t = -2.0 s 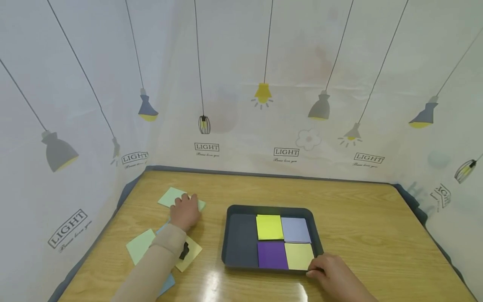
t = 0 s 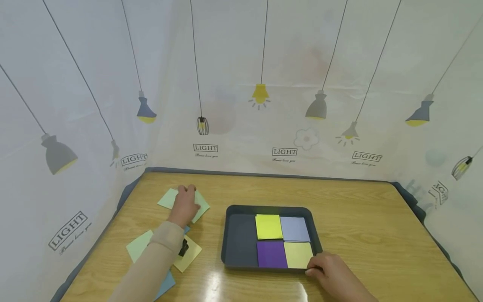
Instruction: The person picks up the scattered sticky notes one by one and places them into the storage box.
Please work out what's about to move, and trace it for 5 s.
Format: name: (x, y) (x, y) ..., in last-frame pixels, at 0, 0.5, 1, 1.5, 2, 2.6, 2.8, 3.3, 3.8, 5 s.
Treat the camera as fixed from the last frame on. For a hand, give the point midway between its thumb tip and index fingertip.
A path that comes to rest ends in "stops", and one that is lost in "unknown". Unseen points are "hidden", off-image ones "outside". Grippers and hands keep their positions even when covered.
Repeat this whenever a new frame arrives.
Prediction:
light green sticky note pad: (198, 207) (201, 208) (202, 211) (208, 212) (219, 212) (236, 224) (238, 227) (241, 239) (243, 241) (243, 254)
left hand: (200, 194) (204, 192) (208, 192) (215, 190) (227, 189) (246, 202) (250, 207) (255, 219) (259, 221) (257, 235)

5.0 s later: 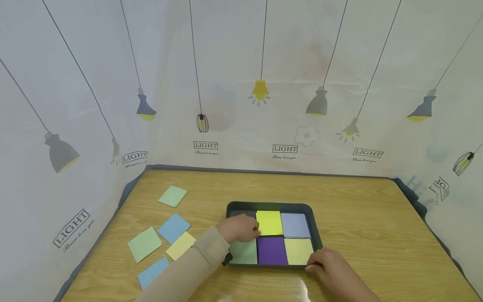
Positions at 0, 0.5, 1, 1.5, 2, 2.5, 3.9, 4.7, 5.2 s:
light green sticky note pad: (144, 244) (144, 244) (144, 244) (144, 244) (144, 244) (144, 244) (146, 243) (150, 235) (187, 220)
left hand: (257, 232) (257, 235) (257, 232) (249, 220) (228, 213) (205, 215) (156, 230) (158, 214) (195, 201)

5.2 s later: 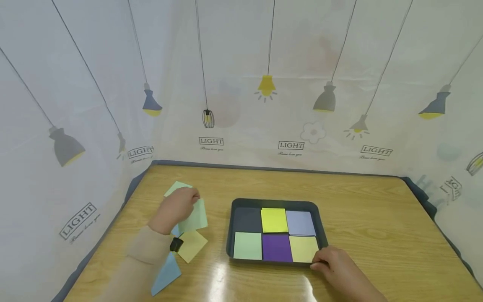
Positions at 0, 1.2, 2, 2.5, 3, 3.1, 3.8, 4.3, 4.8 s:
light green sticky note pad: (192, 216) (248, 238) (248, 247) stops
left hand: (200, 198) (256, 220) (255, 233) (254, 235) (249, 217) (246, 216) (212, 210) (191, 211) (183, 217)

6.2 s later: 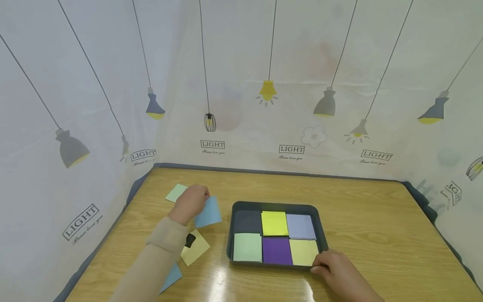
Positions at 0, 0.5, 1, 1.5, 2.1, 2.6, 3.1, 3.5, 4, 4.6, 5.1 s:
light blue sticky note pad: (208, 212) (230, 212) (247, 215) (250, 220) (252, 220) (251, 221) stops
left hand: (211, 196) (233, 194) (248, 199) (251, 206) (252, 206) (249, 205) (243, 207) (227, 210) (212, 227) (204, 242) (204, 241)

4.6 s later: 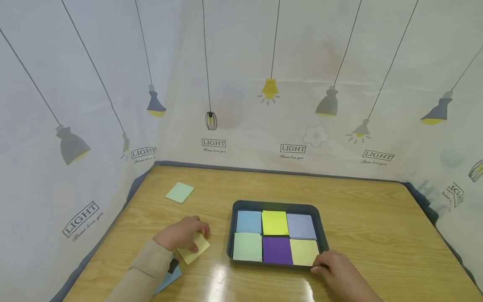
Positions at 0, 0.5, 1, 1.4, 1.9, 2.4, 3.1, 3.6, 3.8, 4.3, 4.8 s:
pale yellow sticky note pad: (192, 247) (192, 248) (193, 247) (196, 242) (200, 238) (217, 230) (251, 227) (268, 233) (278, 237) (290, 240) (304, 249)
left hand: (204, 241) (205, 240) (204, 231) (206, 225) (207, 221) (222, 213) (254, 212) (272, 218) (281, 221) (295, 223) (305, 233)

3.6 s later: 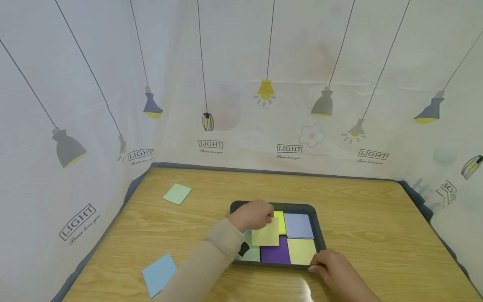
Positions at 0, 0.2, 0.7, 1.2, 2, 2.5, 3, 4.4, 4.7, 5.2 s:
pale yellow sticky note pad: (265, 232) (275, 236) (286, 240) (301, 248) stops
left hand: (270, 218) (279, 221) (292, 223) (302, 232) (304, 232) (296, 227) (283, 225) (235, 227) (221, 231) (194, 240)

